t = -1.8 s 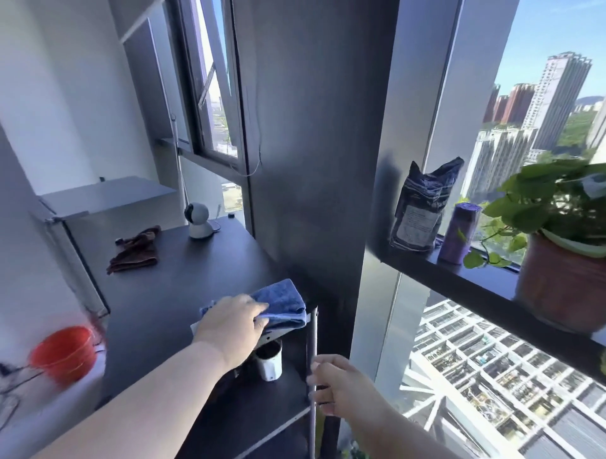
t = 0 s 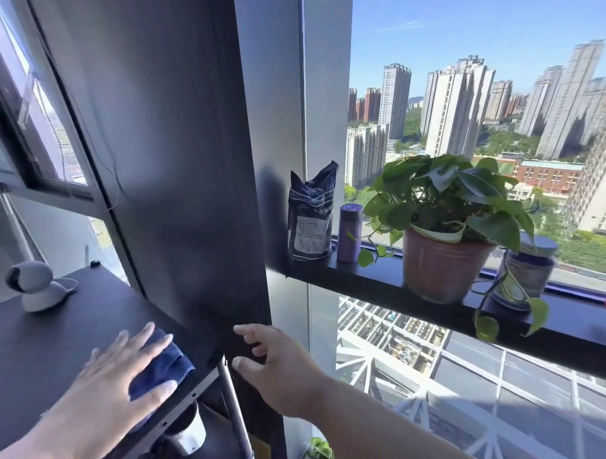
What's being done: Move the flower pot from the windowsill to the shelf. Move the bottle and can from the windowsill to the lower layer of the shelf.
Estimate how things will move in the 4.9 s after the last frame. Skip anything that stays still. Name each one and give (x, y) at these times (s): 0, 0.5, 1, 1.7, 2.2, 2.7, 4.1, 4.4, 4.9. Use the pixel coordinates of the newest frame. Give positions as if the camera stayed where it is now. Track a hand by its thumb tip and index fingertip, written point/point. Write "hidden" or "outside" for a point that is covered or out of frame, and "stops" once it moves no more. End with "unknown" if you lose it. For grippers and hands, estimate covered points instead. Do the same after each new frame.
leafy plant in red pot: (447, 237) (447, 237) (445, 239) (419, 242) (250, 246) (13, 288) (62, 321) stops
left hand: (177, 384)/(173, 334) (336, 262)/(356, 284) (446, 268)/(414, 250) (440, 278)/(427, 278) (276, 290)/(260, 258) (32, 320)/(9, 293) (159, 312)/(161, 309) (336, 273)/(329, 289) (559, 296)/(494, 248)
right hand: (234, 358)/(235, 323) (391, 284)/(381, 274) (448, 280)/(488, 248) (437, 287)/(456, 260) (306, 298)/(291, 253) (83, 311)/(66, 282) (227, 278)/(204, 279) (400, 279)/(386, 277) outside

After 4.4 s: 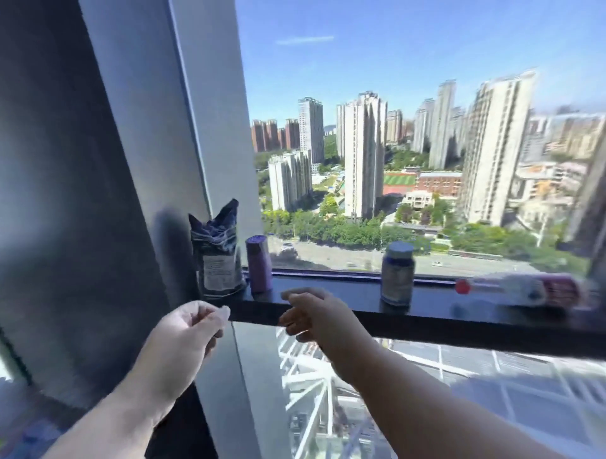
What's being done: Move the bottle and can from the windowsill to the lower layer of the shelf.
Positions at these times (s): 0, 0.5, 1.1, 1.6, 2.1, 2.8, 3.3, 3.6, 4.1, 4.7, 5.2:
blue jar with white lid: (398, 274) (398, 274) (381, 277) (271, 312) outside outside outside outside outside outside outside
clear water bottle with red cap: (526, 291) (526, 291) (539, 289) (348, 295) outside outside outside outside outside outside outside
left hand: (227, 310)/(226, 326) (417, 288)/(375, 257) (402, 286)/(381, 262) (302, 319)/(269, 291) outside outside outside outside outside outside outside
right hand: (292, 301)/(281, 302) (467, 295)/(467, 285) (474, 297)/(470, 288) (337, 308)/(332, 286) outside outside outside outside outside outside outside

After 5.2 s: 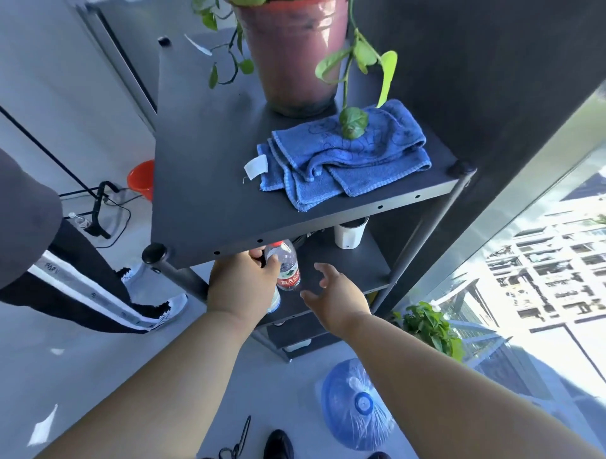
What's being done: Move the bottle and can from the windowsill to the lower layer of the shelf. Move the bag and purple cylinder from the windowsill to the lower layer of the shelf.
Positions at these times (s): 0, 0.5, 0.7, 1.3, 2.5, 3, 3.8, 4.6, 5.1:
dark foil bag with label: outside outside outside outside outside (403, 285) (326, 256) (322, 256) (330, 255)
purple cylindrical roll: outside outside outside outside outside (466, 302) (380, 267) (368, 259) (371, 260)
left hand: (268, 258)/(257, 274) (457, 277)/(451, 284) outside outside outside (462, 325)/(419, 285) (357, 269)/(314, 257) (356, 261)/(316, 249) (364, 266)/(302, 239)
right hand: (302, 289)/(317, 260) (447, 262)/(445, 240) outside outside outside (453, 335)/(467, 312) (367, 274)/(380, 274) (358, 262)/(374, 259) (364, 267)/(386, 245)

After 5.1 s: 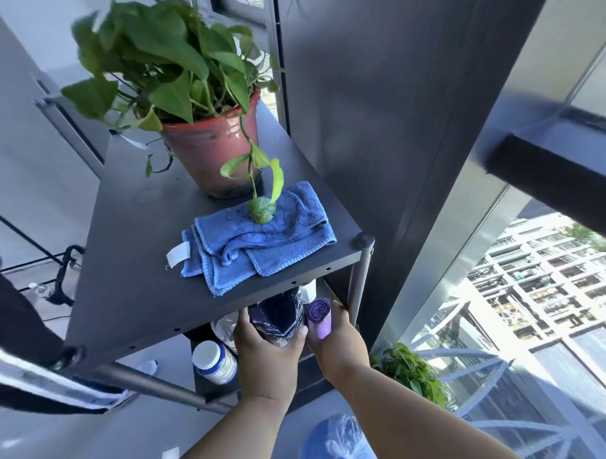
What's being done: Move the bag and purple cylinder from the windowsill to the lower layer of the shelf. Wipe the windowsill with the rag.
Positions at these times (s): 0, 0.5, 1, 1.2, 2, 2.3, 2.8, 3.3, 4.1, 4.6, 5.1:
blue rag: (258, 238) (258, 238) (265, 239) (265, 243) (273, 262) (347, 297) outside outside outside hidden hidden
left hand: (304, 330)/(244, 308) (324, 384)/(316, 376) (259, 263)/(230, 211) (236, 238)/(230, 243) (233, 203)/(283, 211) (328, 218)/(335, 194) (468, 156)/(450, 144) (503, 225)/(495, 203) outside unknown
right hand: (310, 328)/(332, 301) (327, 324)/(329, 295) (282, 259)/(283, 207) (276, 274)/(285, 232) (328, 212)/(300, 224) (414, 279)/(342, 271) outside (531, 144)/(561, 105) outside unknown

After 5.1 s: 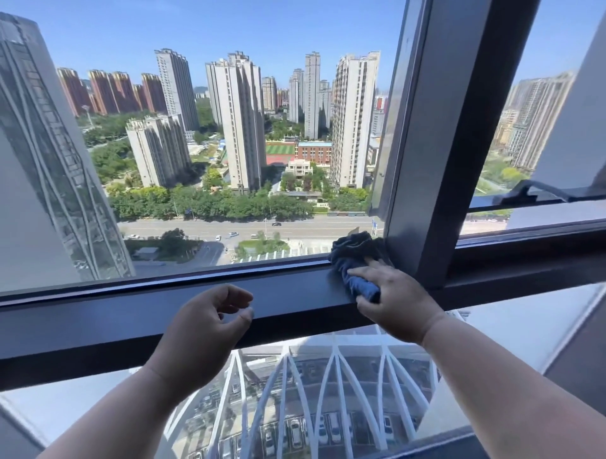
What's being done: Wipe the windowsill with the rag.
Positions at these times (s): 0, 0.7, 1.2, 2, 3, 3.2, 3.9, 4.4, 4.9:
blue rag: (360, 265) (297, 274) (124, 294) outside (109, 306) (193, 291) (358, 267) (319, 275) (138, 304)
left hand: (249, 310)/(250, 304) (159, 327)/(160, 324) outside outside (13, 384)/(16, 382) (104, 348)/(106, 346) (231, 322)/(233, 318) (176, 328)/(177, 324) outside/(3, 388)
right hand: (358, 298)/(350, 269) (277, 309)/(282, 273) (70, 345)/(104, 286) outside (82, 360)/(79, 319) (169, 346)/(170, 302) (348, 311)/(349, 283) (297, 315)/(313, 278) (90, 373)/(110, 301)

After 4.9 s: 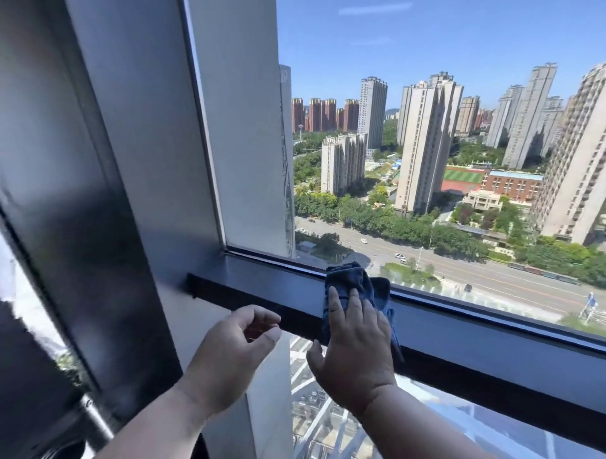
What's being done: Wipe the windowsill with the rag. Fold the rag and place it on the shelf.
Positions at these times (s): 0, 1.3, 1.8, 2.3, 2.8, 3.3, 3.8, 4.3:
blue rag: (355, 301) (165, 338) outside outside outside outside stops
left hand: (276, 326)/(277, 324) (188, 335)/(188, 328) (27, 454)/(45, 430) outside outside outside outside outside
right hand: (315, 340)/(335, 289) (214, 320)/(190, 329) outside outside outside/(10, 349) outside outside outside/(3, 402)

